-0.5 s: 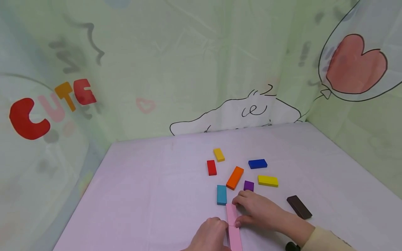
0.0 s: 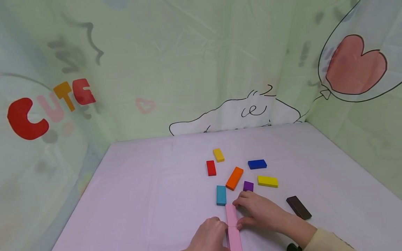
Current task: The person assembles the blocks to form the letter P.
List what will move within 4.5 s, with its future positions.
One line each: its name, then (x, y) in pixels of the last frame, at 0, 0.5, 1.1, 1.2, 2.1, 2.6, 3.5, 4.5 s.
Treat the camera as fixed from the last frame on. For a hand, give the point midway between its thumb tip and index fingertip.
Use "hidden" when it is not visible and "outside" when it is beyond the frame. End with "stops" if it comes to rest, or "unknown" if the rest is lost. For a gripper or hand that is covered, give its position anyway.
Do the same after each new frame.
pink block: (231, 215) (231, 214) (220, 219) (215, 219) (166, 204) (157, 204) stops
pink block: (234, 239) (234, 238) (224, 241) (218, 240) (166, 226) (157, 226) stops
right hand: (243, 217) (243, 218) (230, 221) (226, 221) (178, 204) (170, 204) (170, 202) (174, 199)

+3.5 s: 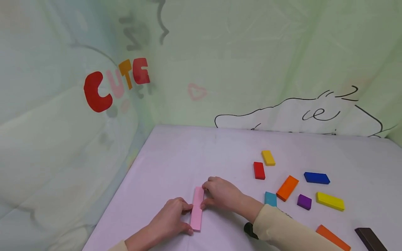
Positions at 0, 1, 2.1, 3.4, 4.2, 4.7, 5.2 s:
orange block: (287, 188) (287, 188) (287, 188) (287, 188) (289, 199) (286, 213) (284, 224)
left hand: (203, 218) (201, 217) (207, 204) stops
right hand: (212, 198) (217, 197) (272, 185) (300, 192) (300, 202) (296, 217) (293, 227)

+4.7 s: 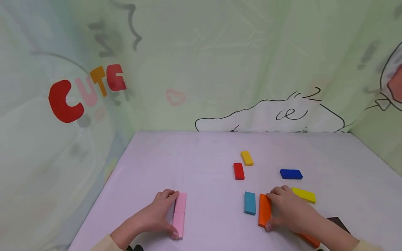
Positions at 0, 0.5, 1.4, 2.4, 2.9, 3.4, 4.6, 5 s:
orange block: (264, 210) (263, 220) (237, 237) (209, 198) (206, 195) (194, 185) (182, 177) (180, 178)
right hand: (274, 212) (271, 223) (247, 239) (221, 197) (217, 194) (207, 185) (196, 176) (194, 177)

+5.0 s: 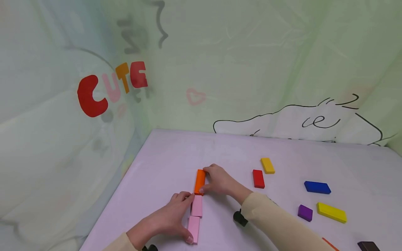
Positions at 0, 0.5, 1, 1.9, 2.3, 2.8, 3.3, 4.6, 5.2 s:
left hand: (206, 215) (205, 215) (205, 215) (205, 216) (206, 215) (205, 205) (208, 196) (208, 193) unknown
right hand: (211, 181) (210, 182) (210, 183) (210, 183) (210, 183) (210, 183) (210, 183) (211, 182) (256, 171)

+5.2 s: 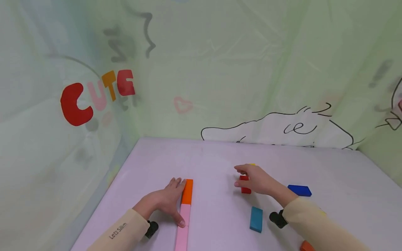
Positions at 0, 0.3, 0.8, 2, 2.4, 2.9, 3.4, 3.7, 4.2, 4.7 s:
red block: (245, 184) (245, 184) (245, 185) (216, 178) (210, 177) (195, 172) (190, 171) stops
right hand: (243, 177) (255, 181) (257, 183) (226, 177) (220, 175) (206, 170) (201, 170) stops

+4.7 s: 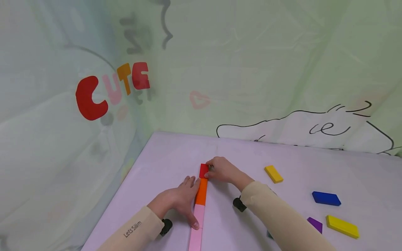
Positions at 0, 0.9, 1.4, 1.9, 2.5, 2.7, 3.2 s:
right hand: (216, 171) (244, 168) (312, 179) (340, 203) (336, 203) (335, 201) (335, 198)

